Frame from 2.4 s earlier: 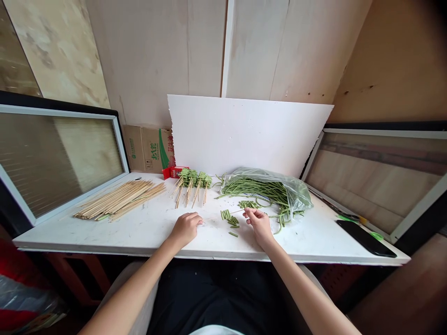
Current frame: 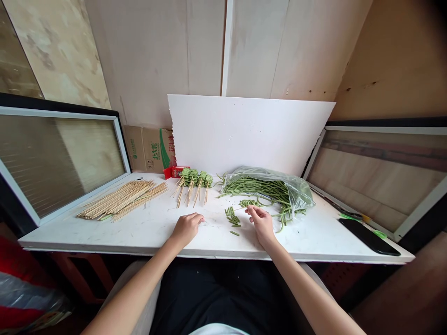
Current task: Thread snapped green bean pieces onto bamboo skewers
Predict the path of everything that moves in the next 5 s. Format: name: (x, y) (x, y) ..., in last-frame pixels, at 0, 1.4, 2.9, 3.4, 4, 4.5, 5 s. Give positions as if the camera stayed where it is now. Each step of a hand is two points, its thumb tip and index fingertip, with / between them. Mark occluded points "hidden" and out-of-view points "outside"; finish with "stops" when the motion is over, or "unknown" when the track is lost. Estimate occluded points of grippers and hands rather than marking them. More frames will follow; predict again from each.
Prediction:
green bean piece: (247, 209) (246, 209) (239, 213) (241, 211) (239, 212) stops
right hand: (249, 206)/(246, 207) (249, 206)/(246, 207) (242, 210)/(240, 213) (243, 209)/(242, 211) (241, 210)/(241, 216) (239, 212)/(243, 222) (237, 212)/(236, 216)

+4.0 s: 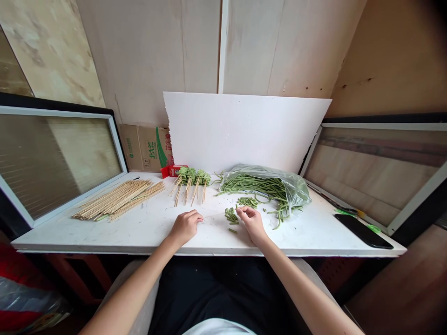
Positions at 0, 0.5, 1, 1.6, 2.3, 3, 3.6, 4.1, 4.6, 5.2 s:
green bean piece: hidden hidden hidden (235, 221) (245, 206) stops
right hand: (238, 208)/(238, 214) (236, 210)/(240, 220) (234, 210)/(233, 213) (234, 221)/(232, 222) (248, 205)/(245, 206) (249, 205)/(244, 204) (248, 205)/(244, 206) (249, 205)/(245, 207) (247, 207)/(245, 209) (246, 208)/(245, 210)

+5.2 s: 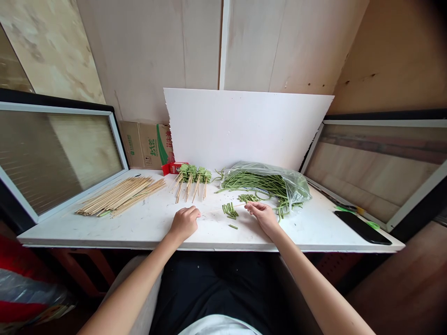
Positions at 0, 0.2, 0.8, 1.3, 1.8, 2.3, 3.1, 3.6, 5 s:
green bean piece: (247, 206) (246, 204) (245, 203) (246, 202) (246, 203) (245, 203) (247, 201) (242, 204) (229, 199)

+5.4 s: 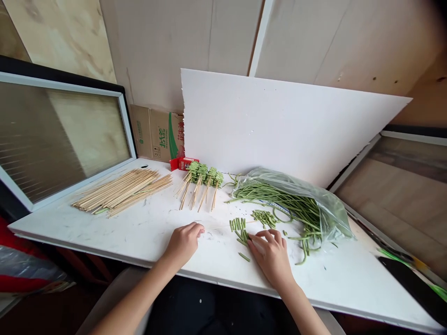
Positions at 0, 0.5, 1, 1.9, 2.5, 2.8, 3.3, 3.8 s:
green bean piece: (249, 238) (256, 227) (259, 224) (263, 224) (262, 226) stops
right hand: (253, 240)/(249, 235) (262, 232)/(257, 228) (260, 226)/(260, 227) (263, 228)/(265, 227) (263, 227)/(261, 225) (264, 229)/(258, 228) (263, 230)/(260, 226) (263, 231)/(262, 227)

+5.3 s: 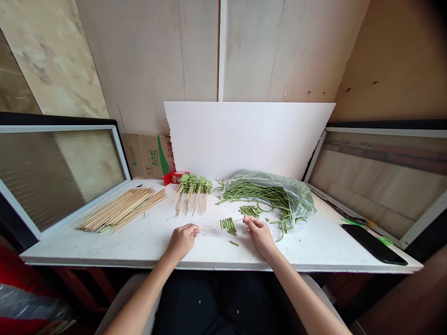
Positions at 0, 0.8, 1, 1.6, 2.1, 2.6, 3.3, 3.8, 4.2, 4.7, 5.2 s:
green bean piece: (244, 219) (247, 219) (246, 219) (243, 220) (243, 220) (235, 226) (231, 217) (228, 214) (229, 217) (228, 214) (224, 219)
green bean piece: hidden hidden hidden hidden hidden hidden hidden (233, 227) (235, 224) (247, 217) (242, 216)
right hand: (245, 219)/(243, 219) (248, 216)/(245, 220) (247, 218)/(244, 219) (244, 220)/(242, 222) (244, 219)/(243, 219) (237, 225)/(237, 225) (247, 219)/(243, 216) (231, 227)/(235, 230) (234, 227)/(232, 220) (248, 217)/(245, 218) (244, 217)/(241, 216)

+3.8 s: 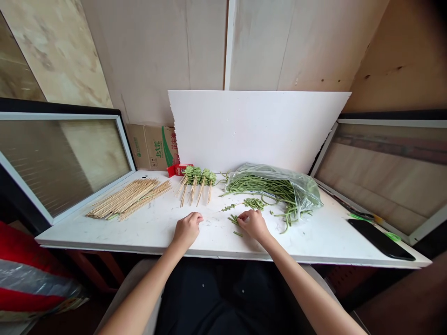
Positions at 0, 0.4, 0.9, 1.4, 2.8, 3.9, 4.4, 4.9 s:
bamboo skewer with green bean pieces: (223, 210) (223, 212) (222, 210) (219, 215) (219, 218) (220, 219) (222, 220) (219, 212)
green bean piece: (233, 206) (234, 209) (233, 206) (229, 210) (230, 214) hidden hidden hidden
green bean piece: (238, 219) (240, 216) (252, 210) (247, 208) (243, 210) (243, 212) (237, 217) (231, 207)
left hand: (198, 218)/(202, 220) (199, 218)/(202, 221) (198, 218)/(200, 220) (195, 222)/(197, 224) (196, 224)/(197, 227) (196, 226)/(198, 229) (198, 225)/(199, 228) (197, 224)/(197, 225)
right hand: (235, 219)/(240, 222) (239, 219)/(237, 212) (253, 210)/(250, 210) (250, 209)/(246, 208) (246, 210)/(242, 214) (246, 212)/(243, 214) (240, 217)/(237, 219) (239, 220)/(239, 222)

